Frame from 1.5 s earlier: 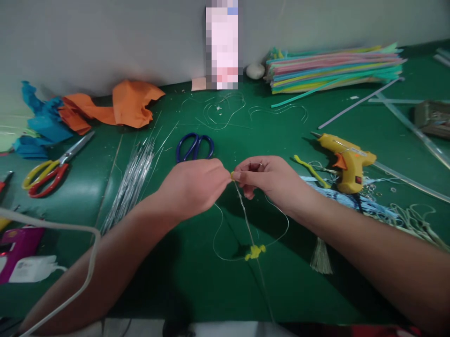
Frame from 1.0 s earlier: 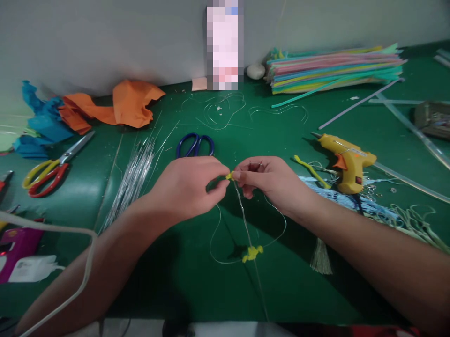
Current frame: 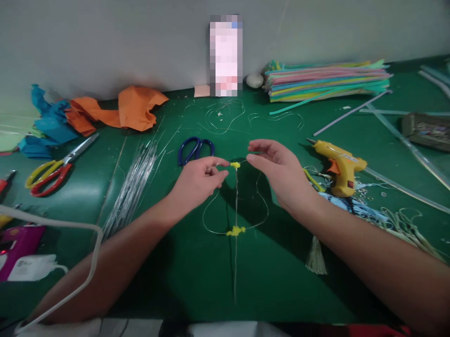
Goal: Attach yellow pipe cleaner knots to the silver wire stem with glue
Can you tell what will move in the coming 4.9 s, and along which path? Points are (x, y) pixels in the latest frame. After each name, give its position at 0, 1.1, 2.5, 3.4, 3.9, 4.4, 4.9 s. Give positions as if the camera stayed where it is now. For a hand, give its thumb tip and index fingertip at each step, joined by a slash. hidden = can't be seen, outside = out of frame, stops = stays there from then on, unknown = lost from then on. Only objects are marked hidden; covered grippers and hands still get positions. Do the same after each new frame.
long yellow pipe cleaner: hidden hidden (274, 14) (230, 174) (223, 169) (163, 194) (163, 188)
left hand: (229, 173)/(230, 168) (260, 102)/(265, 100) (177, 49)/(181, 47) (177, 148)/(179, 142) (198, 175)/(200, 174) (168, 195)/(162, 202) (176, 190)/(178, 191)
right hand: (247, 156)/(251, 145) (241, 165)/(240, 157) (253, 150)/(250, 143) (244, 176)/(240, 181) (267, 139)/(261, 156) (255, 186)/(253, 184) (256, 195)/(250, 192)

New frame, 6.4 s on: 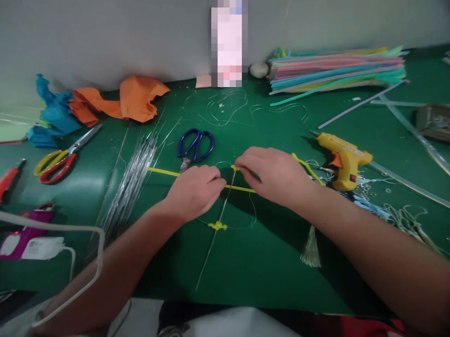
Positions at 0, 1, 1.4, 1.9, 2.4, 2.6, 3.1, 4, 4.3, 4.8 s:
long yellow pipe cleaner: (207, 182) (225, 184) (226, 186) (225, 186) (225, 185) (225, 185) (230, 185) (227, 184) (227, 182) (231, 179)
left hand: (222, 186)/(221, 186) (228, 185)/(231, 180) (235, 201)/(234, 198) (232, 199)/(225, 203) (232, 198)/(225, 205) (233, 195)/(225, 201) (243, 190)/(246, 187) (235, 192)/(232, 188) (232, 186)/(231, 185) (222, 179)/(224, 178)
right hand: (245, 168)/(239, 170) (249, 189)/(245, 189) (252, 187)/(248, 187) (251, 188)/(251, 191) (252, 191)/(251, 191) (254, 185)/(246, 183) (255, 176)/(247, 180) (255, 153)/(249, 151) (261, 146)/(253, 143) (252, 172)/(259, 173)

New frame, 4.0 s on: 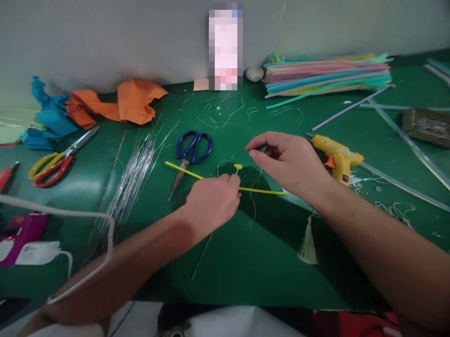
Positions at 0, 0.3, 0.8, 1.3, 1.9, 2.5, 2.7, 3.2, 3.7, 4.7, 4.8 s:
silver wire stem with loops and yellow knots: (217, 219) (217, 219) (218, 216) (226, 219) (226, 210) (235, 206) (233, 206) (230, 209) (231, 206) (228, 201) (228, 201)
long yellow pipe cleaner: (225, 185) (225, 183) (229, 180) (215, 177) (223, 171) (232, 165) (225, 158) (208, 152) (213, 162) (219, 164) (219, 165)
left hand: (234, 193)/(231, 189) (231, 187)/(229, 186) (220, 180)/(222, 179) (213, 180)/(213, 182) (214, 169)/(215, 169) (217, 164)/(215, 171) (219, 163)/(220, 160) (200, 147)/(202, 147) (201, 159)/(208, 158) (220, 163)/(212, 162) (220, 163)/(212, 162)
right hand: (252, 154)/(247, 153) (257, 148)/(250, 145) (249, 173)/(256, 174) (252, 169)/(252, 171) (250, 165)/(248, 139) (251, 156)/(247, 141) (251, 155)/(247, 139) (247, 157)/(243, 142) (251, 152)/(248, 138) (249, 163)/(242, 166) (243, 172)/(244, 171)

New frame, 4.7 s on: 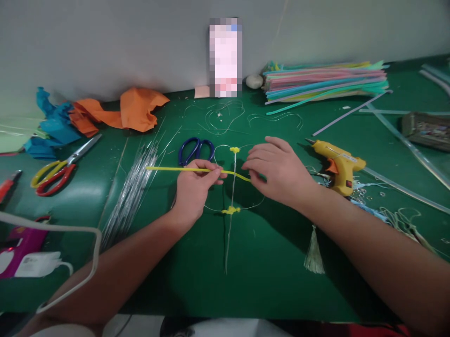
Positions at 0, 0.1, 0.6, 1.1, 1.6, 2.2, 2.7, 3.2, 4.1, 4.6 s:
silver wire stem with loops and yellow knots: (231, 208) (231, 208) (233, 209) (232, 214) (230, 210) (230, 211) (230, 211) (231, 210) (237, 217) (236, 217)
long yellow pipe cleaner: (221, 171) (221, 171) (223, 174) (225, 176) (226, 175) (227, 179) (231, 181) stops
left hand: (223, 170)/(215, 169) (223, 170)/(215, 169) (225, 172)/(220, 170) (228, 176)/(224, 174) (224, 175)/(222, 171) (211, 160)/(187, 137) (235, 183)/(237, 184) (235, 182)/(236, 184) (240, 185)/(246, 184) (245, 189)/(245, 186)
right hand: (252, 169)/(245, 172) (246, 179)/(247, 177) (250, 178)/(251, 183) (249, 176)/(242, 173) (250, 181)/(232, 173) (245, 180)/(236, 181) (246, 178)/(230, 156) (254, 184)/(240, 171) (262, 175)/(256, 181) (262, 177)/(256, 183)

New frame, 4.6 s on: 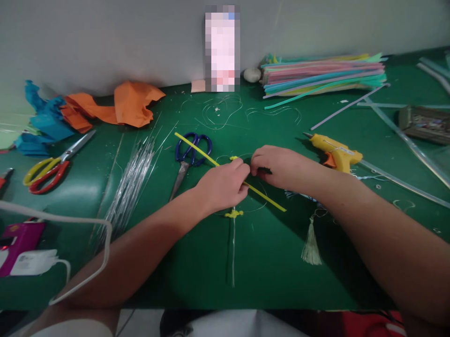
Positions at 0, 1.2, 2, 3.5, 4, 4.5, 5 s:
silver wire stem with loops and yellow knots: (234, 212) (235, 212) (232, 208) (257, 221) (263, 218) (262, 215) (254, 218)
long yellow pipe cleaner: (231, 173) (236, 171) (236, 174) (232, 184) (238, 184) stops
left hand: (243, 184)/(243, 180) (241, 181)/(242, 183) (222, 156)/(234, 145) (222, 181)/(221, 183) (231, 190)/(224, 183) (232, 194)/(228, 185) (231, 193)/(227, 188)
right hand: (260, 172)/(254, 178) (259, 174)/(253, 180) (241, 191)/(248, 179) (259, 180)/(273, 177) (277, 182)/(276, 182) (278, 179)/(270, 170) (268, 177)/(265, 181)

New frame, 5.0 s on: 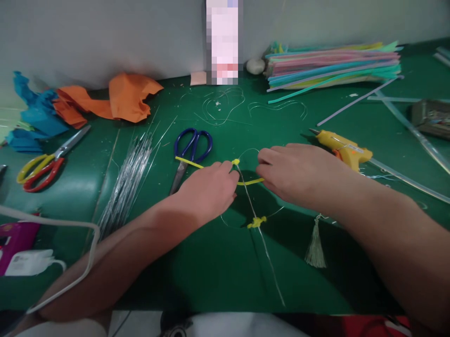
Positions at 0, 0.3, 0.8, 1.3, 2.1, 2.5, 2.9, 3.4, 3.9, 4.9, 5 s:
silver wire stem with loops and yellow knots: (256, 219) (255, 217) (257, 217) (253, 217) (254, 216) (254, 216) (255, 216) (245, 224) stops
long yellow pipe cleaner: (240, 183) (238, 183) (239, 181) (237, 181) (236, 182) (236, 182) (236, 182) (240, 185) (242, 185) (248, 187) (249, 187)
left hand: (232, 192)/(228, 186) (223, 185)/(225, 188) (223, 186)/(221, 188) (223, 182)/(221, 188) (222, 182)/(225, 186) (222, 182)/(225, 185) (223, 184)/(222, 187) (225, 181)/(226, 186) (224, 183)/(232, 188) (228, 186)/(239, 190) (229, 185)/(240, 189)
right hand: (271, 176)/(268, 180) (263, 182)/(267, 180) (261, 175)/(264, 178) (258, 176)/(260, 176) (263, 175)/(257, 176) (257, 175)/(259, 180) (259, 178)/(263, 180) (261, 187)/(270, 190) (264, 192)/(271, 193) (271, 188)/(269, 192) (271, 188)/(270, 192)

